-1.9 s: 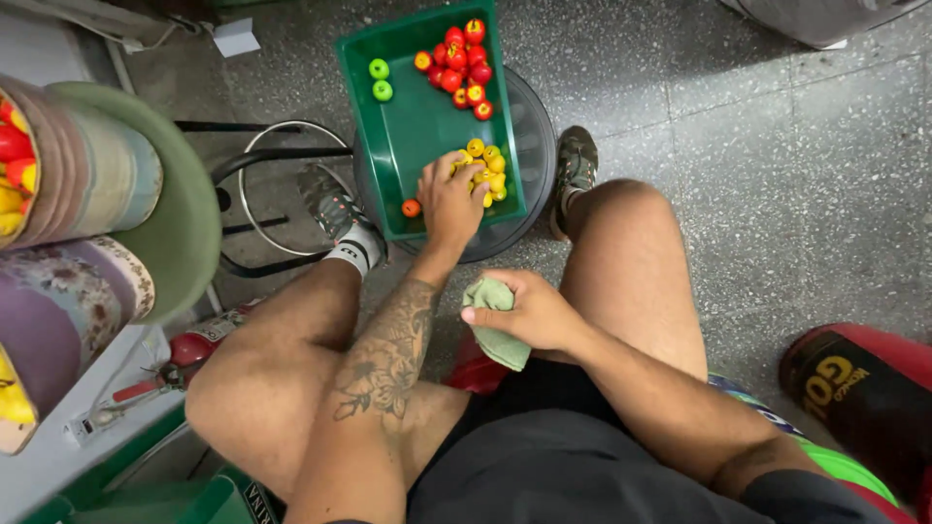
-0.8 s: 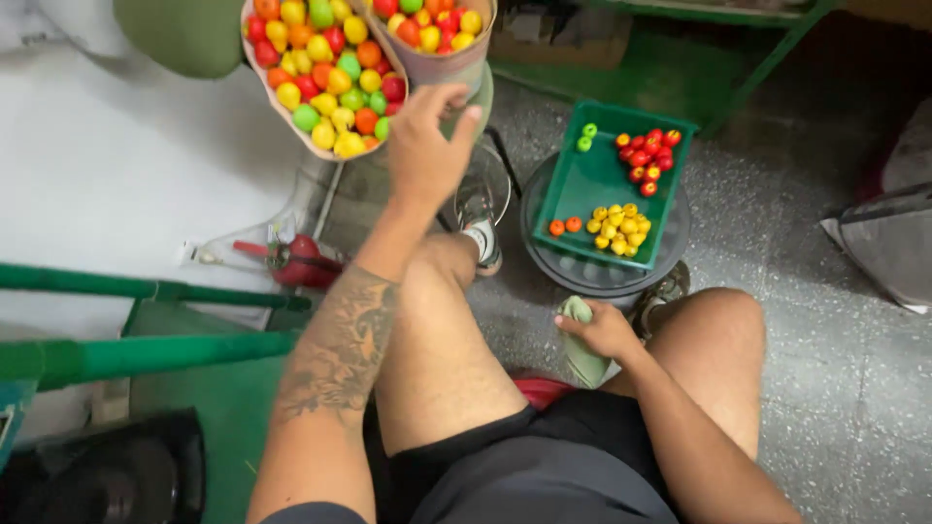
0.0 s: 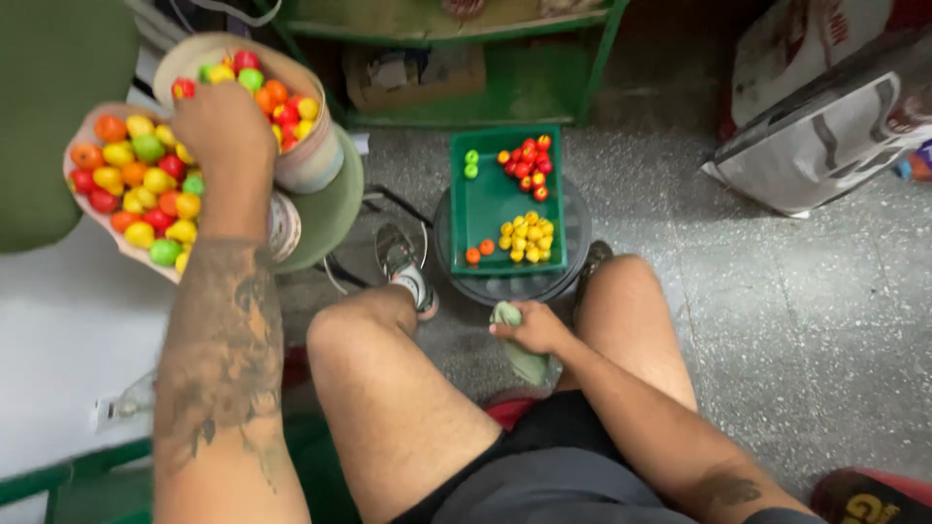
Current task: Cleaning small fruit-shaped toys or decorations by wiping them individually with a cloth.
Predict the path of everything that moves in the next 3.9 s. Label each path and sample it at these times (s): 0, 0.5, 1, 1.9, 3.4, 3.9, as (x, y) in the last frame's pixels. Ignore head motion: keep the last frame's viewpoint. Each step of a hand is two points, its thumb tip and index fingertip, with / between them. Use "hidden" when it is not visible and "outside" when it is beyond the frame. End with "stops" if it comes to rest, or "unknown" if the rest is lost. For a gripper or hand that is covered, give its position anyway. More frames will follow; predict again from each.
light green cloth: (520, 344) (512, 324) (552, 355) (546, 368) (555, 363) (547, 352)
small orange toy fruit: hidden (496, 289) (512, 309) (539, 345) (540, 334) (523, 327)
left hand: (219, 103)/(231, 107) (491, 295)/(494, 279) (536, 344)/(545, 332) (548, 361)/(536, 346) (547, 351)/(538, 325) (527, 349)/(517, 322)
right hand: (491, 329)/(506, 327) (547, 284)/(507, 291) (544, 341)/(537, 315) (556, 332)/(534, 318) (543, 344)/(545, 308) (547, 306)/(542, 297)

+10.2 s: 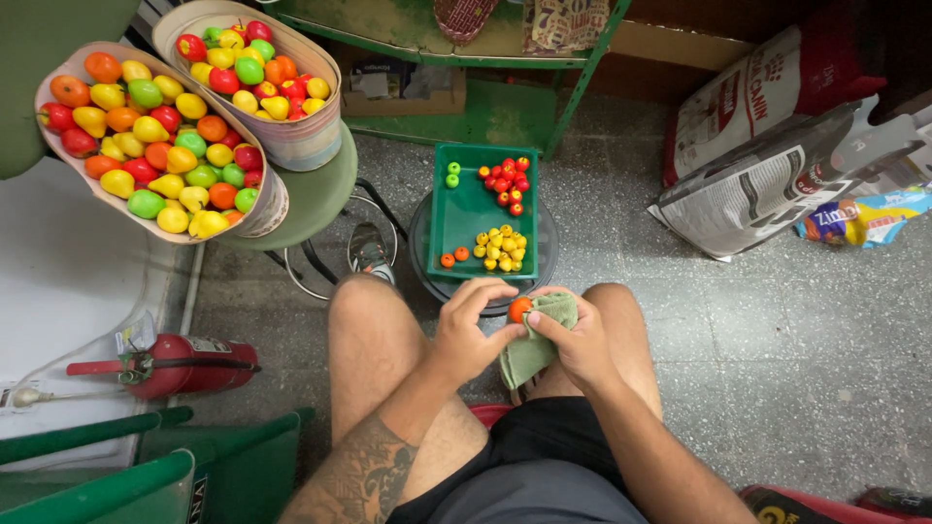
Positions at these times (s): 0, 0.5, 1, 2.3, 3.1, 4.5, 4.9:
small orange toy fruit: (520, 309) (518, 313) (519, 313) (522, 315) (508, 307) (518, 326) (470, 305)
left hand: (528, 327)/(516, 290) (529, 327)/(528, 301) (529, 321)/(530, 303) (523, 326)/(519, 310) (515, 312)/(518, 301) (522, 340)/(522, 310) (475, 320)/(462, 295)
right hand: (527, 315)/(534, 294) (530, 313)/(536, 297) (534, 309)/(540, 298) (523, 322)/(530, 307) (511, 331)/(511, 298) (525, 330)/(530, 303) (509, 305)/(516, 298)

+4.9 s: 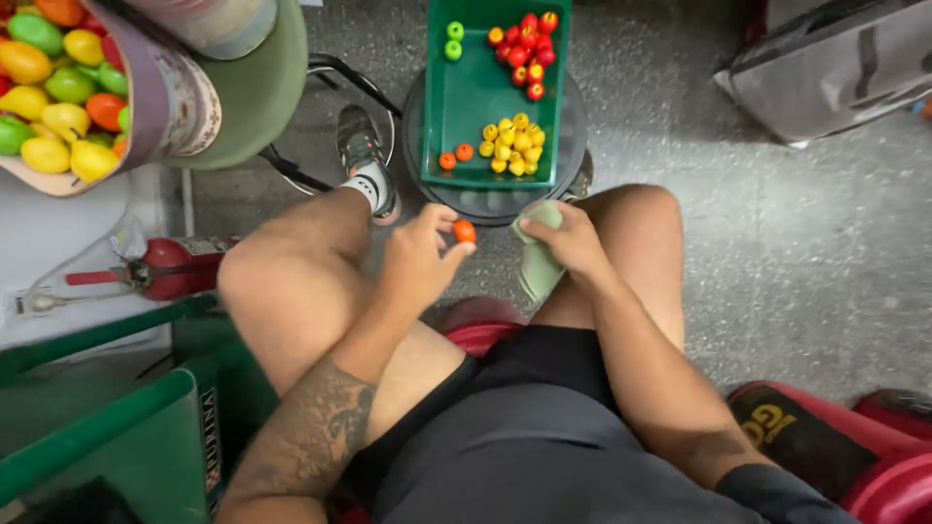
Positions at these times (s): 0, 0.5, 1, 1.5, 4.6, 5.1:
light green cloth: (539, 250) (520, 257) (519, 238) (497, 251) (514, 241) (541, 245)
small orange toy fruit: (463, 231) (455, 173) (464, 163) (463, 154) stops
left hand: (469, 250)/(453, 220) (463, 179)/(456, 166) (466, 171)/(461, 165) (458, 154)/(451, 148) unknown
right hand: (515, 222)/(525, 212) (495, 245)/(493, 224) (496, 228)/(496, 209) (498, 217)/(489, 206) (539, 190)/(502, 201) (581, 214)/(551, 184)

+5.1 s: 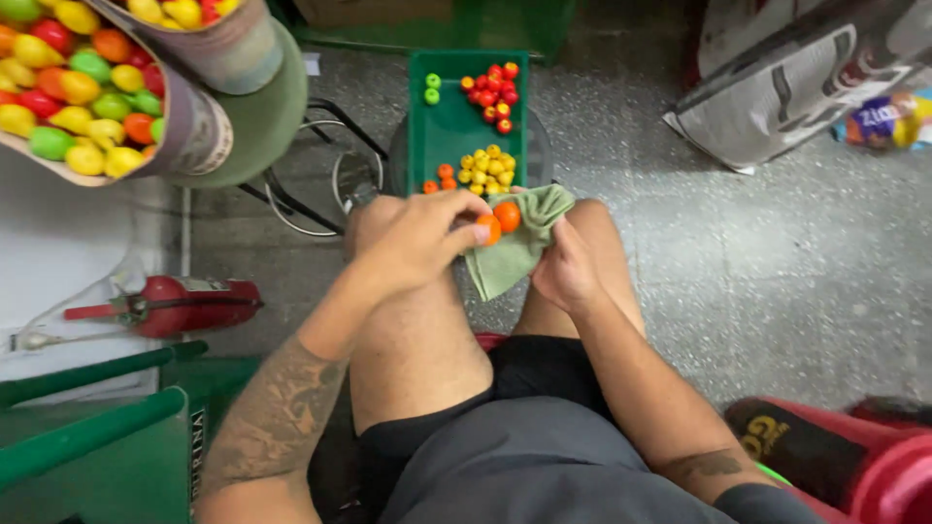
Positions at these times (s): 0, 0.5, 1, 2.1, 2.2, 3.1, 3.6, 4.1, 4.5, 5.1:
light green cloth: (518, 242) (534, 261) (544, 238) (519, 199) (506, 201) (519, 204) (536, 201) (512, 196) (514, 213) (508, 198)
small orange toy fruit: (507, 217) (525, 212) (546, 207) (498, 170) (485, 169) (494, 184) (517, 188) (486, 175) (493, 186) (476, 179)
small orange toy fruit: (488, 230) (518, 273) (510, 184) (441, 192) (437, 187) (441, 197) (464, 189) (442, 190) (436, 197) (444, 199)
left hand: (488, 229)/(489, 210) (522, 277)/(532, 255) (533, 179)/(521, 191) (481, 184)/(477, 151) (485, 190)/(475, 152) (481, 188)/(477, 157) (506, 190)/(499, 160) (484, 184)/(480, 158) (478, 187)/(481, 164) (483, 198)/(477, 147)
right hand: (551, 208)/(523, 188) (548, 243)/(531, 212) (565, 192)/(549, 184) (534, 159)/(526, 150) (518, 163)/(512, 152) (535, 165)/(528, 174) (553, 163)/(550, 173) (522, 156)/(515, 160) (527, 167)/(526, 158) (503, 170)/(511, 165)

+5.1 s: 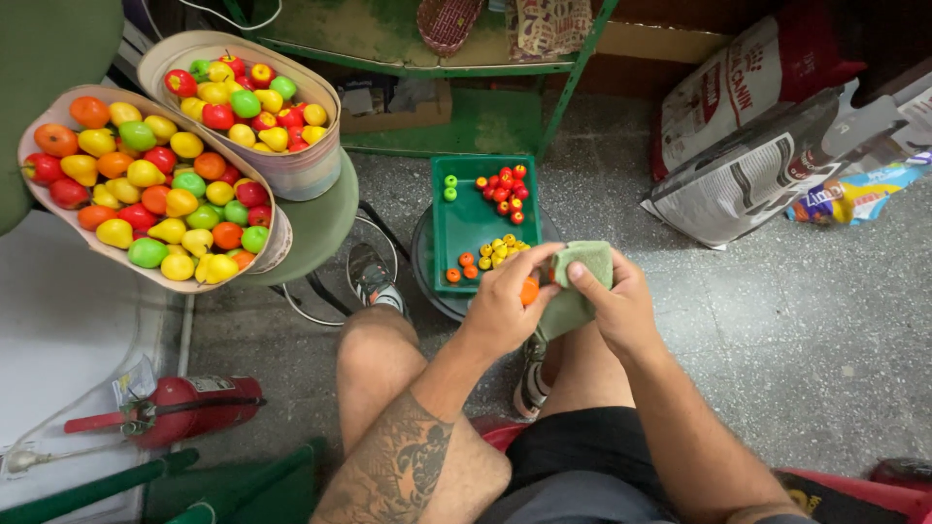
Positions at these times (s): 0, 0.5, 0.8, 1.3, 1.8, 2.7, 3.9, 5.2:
light green cloth: (575, 287) (574, 287) (569, 289) (575, 290) (572, 293) (586, 290) (584, 288) (600, 298)
small orange toy fruit: (550, 272) (553, 274) (555, 275) (557, 276) (561, 277) (560, 273) (562, 271) (585, 300)
small orange toy fruit: (529, 291) (524, 291) (520, 286) (524, 290) (515, 284) (515, 287) (517, 288) (543, 310)
left hand: (563, 289)/(561, 246) (567, 290)/(558, 253) (564, 296)/(550, 258) (568, 290)/(563, 258) (560, 278)/(556, 269) (558, 278)/(560, 265) (568, 287)/(567, 257) (592, 314)/(591, 280)
right hand: (571, 263)/(575, 258) (569, 267)/(574, 265) (564, 269)/(567, 265) (579, 267)/(581, 266) (554, 295)/(566, 263) (566, 289)/(578, 264) (564, 303)/(589, 245) (600, 288)/(597, 280)

